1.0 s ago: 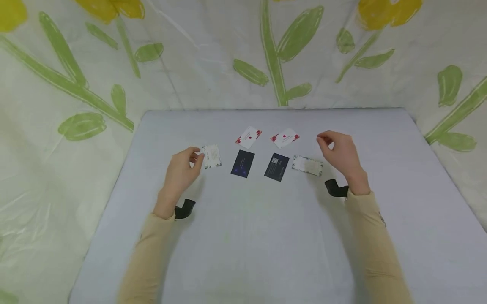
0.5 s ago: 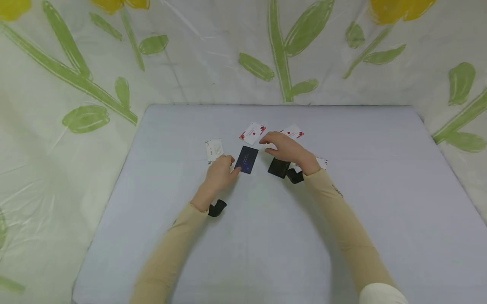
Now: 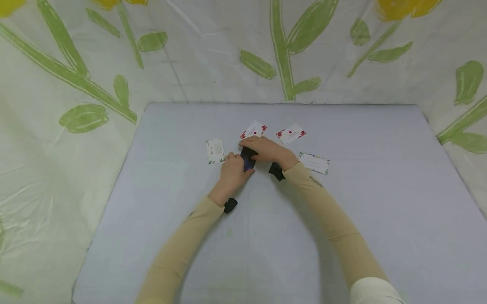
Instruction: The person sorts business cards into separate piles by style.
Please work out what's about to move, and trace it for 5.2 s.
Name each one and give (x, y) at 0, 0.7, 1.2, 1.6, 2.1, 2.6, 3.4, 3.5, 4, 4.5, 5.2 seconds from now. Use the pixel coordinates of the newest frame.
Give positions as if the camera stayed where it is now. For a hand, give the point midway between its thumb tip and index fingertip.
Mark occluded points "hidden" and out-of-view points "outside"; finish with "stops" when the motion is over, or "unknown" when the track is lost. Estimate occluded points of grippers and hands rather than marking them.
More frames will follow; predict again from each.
dark purple business card: (247, 158) (247, 160) (247, 164) (238, 167) (237, 166) (238, 165) (242, 163) stops
dark business card with QR code: (275, 168) (275, 168) (275, 168) (275, 168) (275, 168) (275, 168) (275, 168) (275, 168) (286, 160) (284, 159) (268, 160)
left hand: (243, 165) (238, 166) (236, 163) (226, 161) (225, 161) (225, 161) (247, 156) (255, 159) (277, 170) (273, 169) (256, 156)
right hand: (244, 151) (246, 156) (250, 159) (244, 161) (244, 161) (243, 161) (269, 144) (275, 146) (281, 157) (279, 158) (274, 155)

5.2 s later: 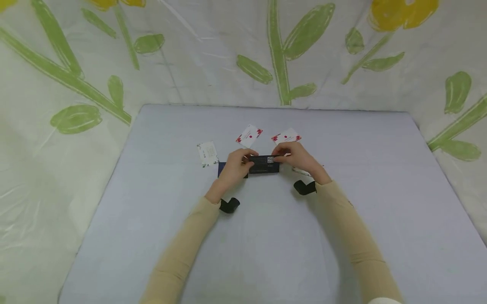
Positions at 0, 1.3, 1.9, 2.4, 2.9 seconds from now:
dark business card with QR code: (263, 165) (232, 168) (233, 170) stops
left hand: (252, 160) (218, 163) (219, 165) (234, 159) (293, 163)
right hand: (270, 159) (240, 162) (240, 164) (263, 149) (316, 161)

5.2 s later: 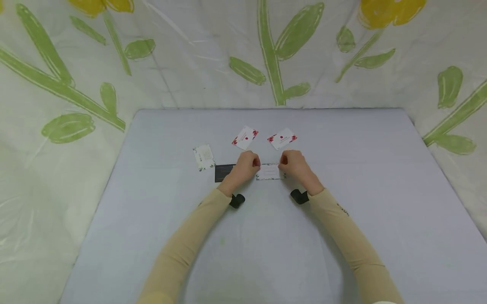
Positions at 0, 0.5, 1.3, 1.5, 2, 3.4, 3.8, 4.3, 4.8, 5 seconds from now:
white card with leafy corners: (204, 158) (204, 158) (204, 158) (202, 159) (198, 160) (255, 164) (266, 171) (266, 173) (266, 173) (274, 170)
left hand: (256, 166) (248, 159) (202, 148) (203, 150) (193, 156) (244, 157) (255, 164) (256, 166) (257, 165) (260, 153)
right hand: (278, 165) (271, 160) (204, 166) (201, 164) (202, 168) (268, 154) (278, 163) (280, 165) (280, 163) (289, 143)

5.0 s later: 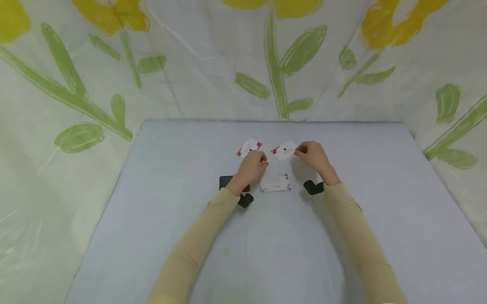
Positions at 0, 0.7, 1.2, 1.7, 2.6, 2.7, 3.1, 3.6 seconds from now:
white card with red flowers: (285, 150) (284, 151) (289, 154) (304, 161) (313, 180) stops
left hand: (264, 163) (274, 157) (277, 155) (290, 156) (298, 175) (297, 175) (298, 176) (283, 158)
right hand: (293, 154) (287, 145) (293, 149) (311, 153) (319, 173) (319, 174) (318, 175) (299, 147)

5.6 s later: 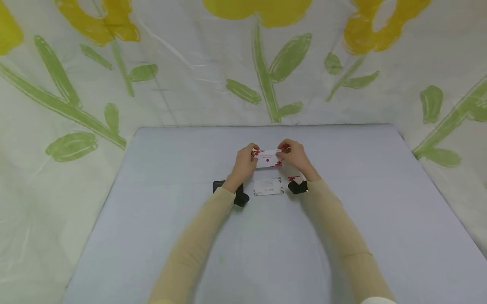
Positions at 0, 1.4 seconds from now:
white card with red flowers: (267, 159) (305, 183)
left hand: (255, 153) (289, 178)
right hand: (275, 152) (311, 174)

